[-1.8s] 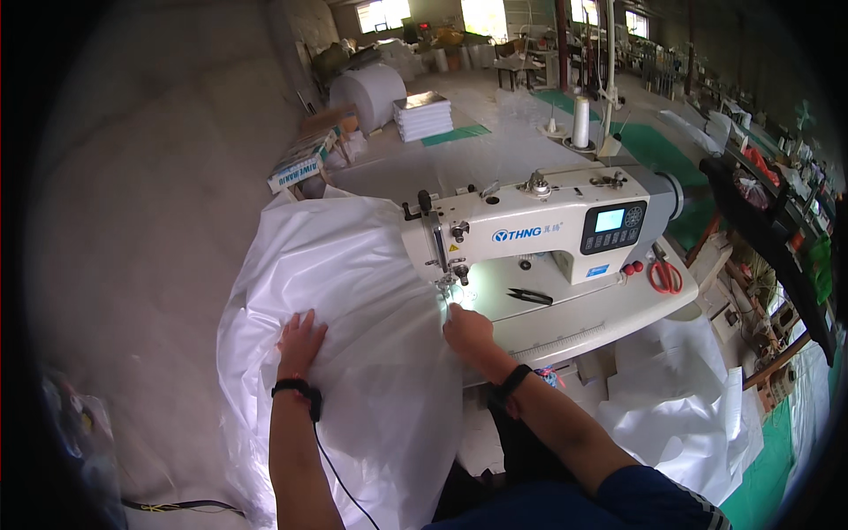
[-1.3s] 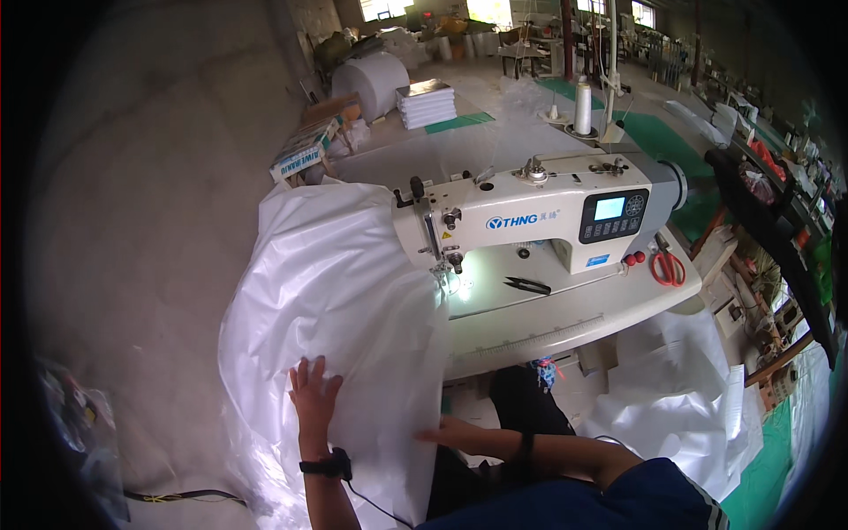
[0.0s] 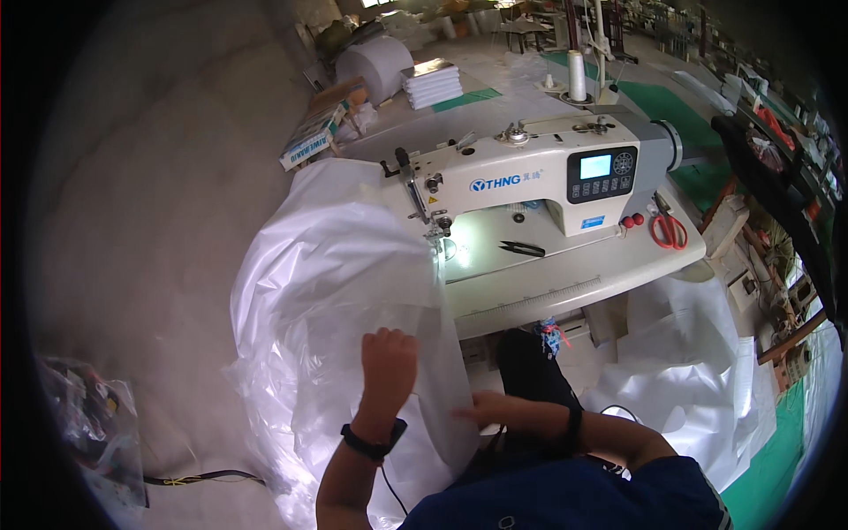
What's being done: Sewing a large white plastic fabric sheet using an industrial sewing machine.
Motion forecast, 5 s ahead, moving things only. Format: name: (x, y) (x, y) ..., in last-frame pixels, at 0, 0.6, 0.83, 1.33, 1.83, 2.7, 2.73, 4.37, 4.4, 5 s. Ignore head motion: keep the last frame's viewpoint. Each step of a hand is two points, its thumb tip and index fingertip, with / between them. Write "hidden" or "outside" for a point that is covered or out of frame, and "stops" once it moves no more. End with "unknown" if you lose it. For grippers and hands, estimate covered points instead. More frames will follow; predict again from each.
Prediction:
large translucent white plastic sheet: (347, 325) (349, 328) (347, 321) (355, 323) (357, 314) (342, 325) (343, 324) (345, 312) (342, 315) (337, 303)
left hand: (409, 347)/(408, 349) (389, 337)/(386, 338) (413, 336)/(404, 342) (347, 339)/(336, 334) (359, 312)/(348, 313) (433, 289)/(434, 301) (438, 290)/(438, 303) (346, 305)/(336, 290) (340, 308)/(328, 293) (321, 306)/(311, 302)
right hand: (456, 422)/(458, 417) (463, 339)/(470, 330) (421, 312)/(415, 319) (480, 344)/(475, 344) (465, 338)/(466, 343) (455, 327)/(458, 313) (456, 328)/(458, 315) (447, 280)/(452, 262) (447, 290)/(452, 275) (411, 407)/(404, 399)

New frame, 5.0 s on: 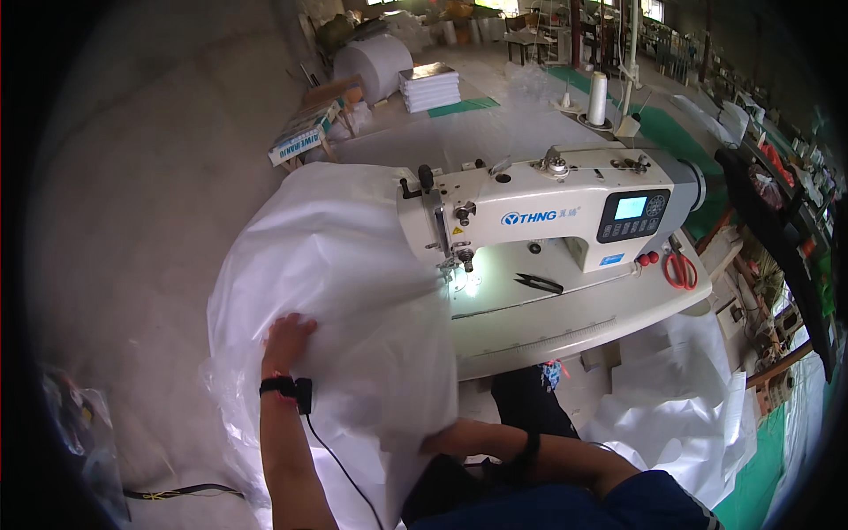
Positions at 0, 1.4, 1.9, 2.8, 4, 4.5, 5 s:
large translucent white plastic sheet: (338, 325) (348, 361) (341, 345) (349, 380) (342, 328) (340, 350) (345, 382)
left hand: (317, 323)/(305, 317) (304, 369)/(286, 350) (303, 331)/(295, 318) (467, 420)/(462, 419) (320, 329)/(309, 309) (410, 382)/(399, 361) (504, 497)/(491, 482)
right hand: (421, 446)/(411, 434) (483, 483)/(481, 486) (447, 469)/(444, 464) (473, 389)/(469, 386) (459, 317)/(465, 298) (476, 396)/(463, 395) (467, 440)/(460, 428)

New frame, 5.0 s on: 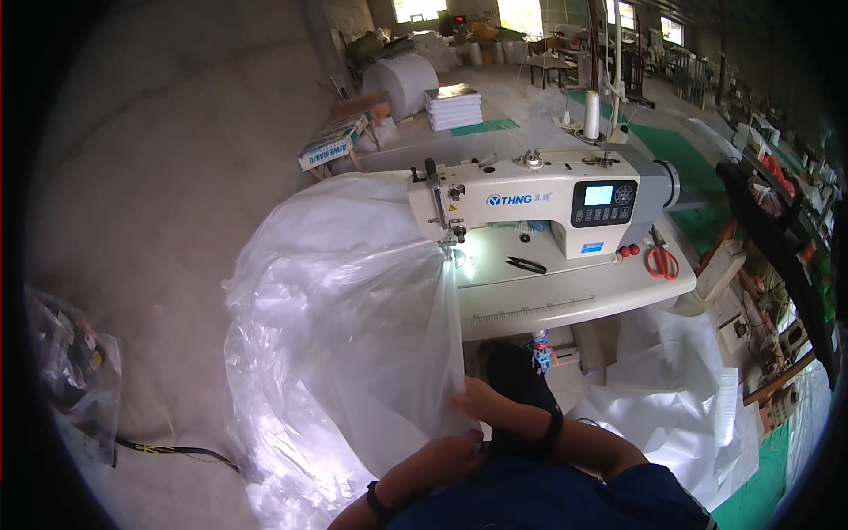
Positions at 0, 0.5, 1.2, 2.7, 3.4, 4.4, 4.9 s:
large translucent white plastic sheet: (344, 334) (335, 361) (359, 334) (344, 318) (364, 308) (358, 311) (346, 312)
left hand: (477, 455)/(467, 441) (433, 473)/(427, 465) (252, 423)/(251, 423) (373, 323)/(371, 316) (469, 342)/(464, 344) (433, 285)/(438, 273) (435, 287)/(439, 280)
right hand: (447, 399)/(443, 391) (453, 467)/(442, 441) (513, 426)/(514, 414) (462, 360)/(459, 357) (466, 297)/(472, 295) (454, 282)/(457, 275) (448, 277)/(450, 276)

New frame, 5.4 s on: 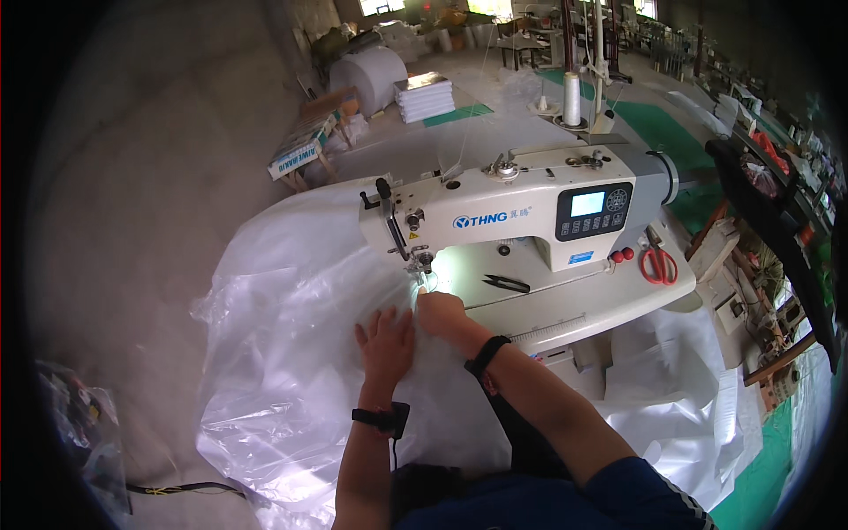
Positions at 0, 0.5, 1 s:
large translucent white plastic sheet: (331, 351) (327, 360) (346, 386)
left hand: (411, 331)/(408, 314) (440, 394)/(427, 388) (478, 432)/(474, 430)
right hand: (424, 305)/(428, 300) (461, 392)/(459, 392) (478, 410)/(466, 413)

